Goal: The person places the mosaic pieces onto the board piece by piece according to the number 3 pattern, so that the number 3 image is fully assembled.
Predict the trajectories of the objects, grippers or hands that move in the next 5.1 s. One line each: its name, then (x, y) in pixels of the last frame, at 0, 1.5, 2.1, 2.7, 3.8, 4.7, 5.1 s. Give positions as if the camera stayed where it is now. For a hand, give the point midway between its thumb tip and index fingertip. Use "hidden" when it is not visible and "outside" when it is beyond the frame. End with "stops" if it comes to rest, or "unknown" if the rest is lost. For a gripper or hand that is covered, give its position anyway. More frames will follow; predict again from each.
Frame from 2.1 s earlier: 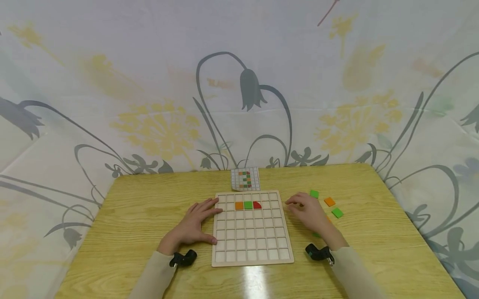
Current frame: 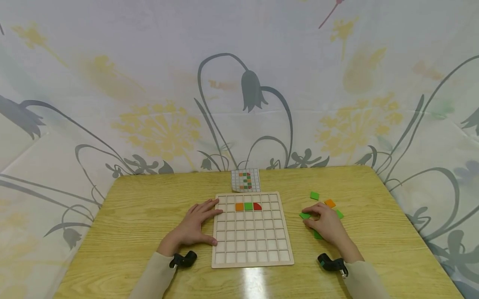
green square mosaic tile: (305, 216) (305, 217) (303, 215) (292, 214) (271, 212) (261, 214) (259, 214)
right hand: (303, 215) (304, 216) (302, 213) (292, 214) (272, 211) (262, 213) (260, 215)

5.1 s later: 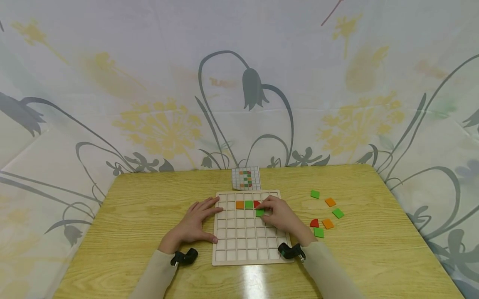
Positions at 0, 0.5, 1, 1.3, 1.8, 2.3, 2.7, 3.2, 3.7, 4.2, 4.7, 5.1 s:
right hand: (261, 213) (259, 213) (260, 213) (260, 212) (260, 213) (261, 212) (266, 207) (279, 205) (301, 205) (327, 202) stops

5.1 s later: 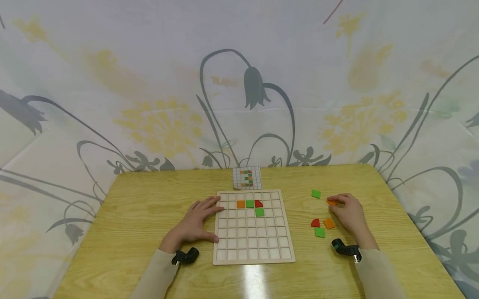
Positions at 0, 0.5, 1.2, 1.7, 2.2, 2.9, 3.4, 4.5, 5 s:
orange square mosaic tile: (332, 202) (332, 201) (333, 202) (334, 202) (331, 200) (318, 201) (296, 214) (268, 221) (264, 222)
right hand: (330, 202) (330, 203) (330, 203) (331, 202) (328, 201) (316, 203) (294, 216) (266, 222) (263, 223)

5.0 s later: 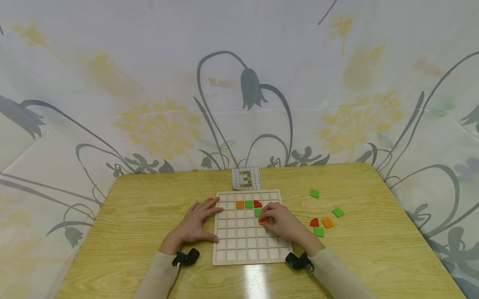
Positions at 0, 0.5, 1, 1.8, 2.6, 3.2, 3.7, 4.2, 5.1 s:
right hand: (262, 223) (260, 224) (260, 224) (262, 222) (262, 221) (278, 213) (308, 204) (335, 204) (336, 212)

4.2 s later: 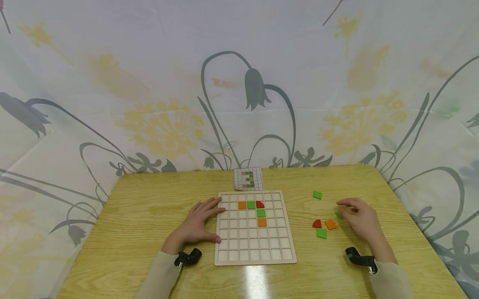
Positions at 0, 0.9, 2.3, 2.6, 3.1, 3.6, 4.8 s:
green square mosaic tile: (340, 215) (340, 214) (340, 211) (336, 208) (313, 212) (292, 214) (254, 223)
right hand: (338, 206) (339, 213) (339, 209) (334, 207) (312, 210) (292, 214) (256, 222)

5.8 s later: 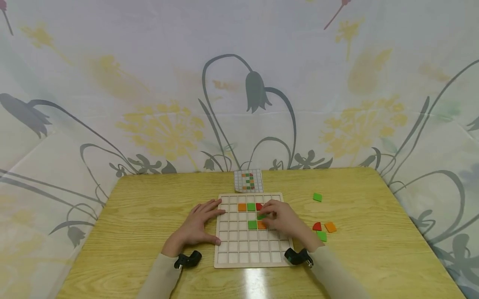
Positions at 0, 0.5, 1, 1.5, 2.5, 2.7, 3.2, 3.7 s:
green square mosaic tile: (322, 236) (322, 236) (322, 236) (322, 236) (322, 237) (322, 237) (316, 233) (296, 230)
right hand: (262, 218) (295, 209) (322, 214) (326, 228) (321, 238) (320, 238) (316, 233) (296, 231)

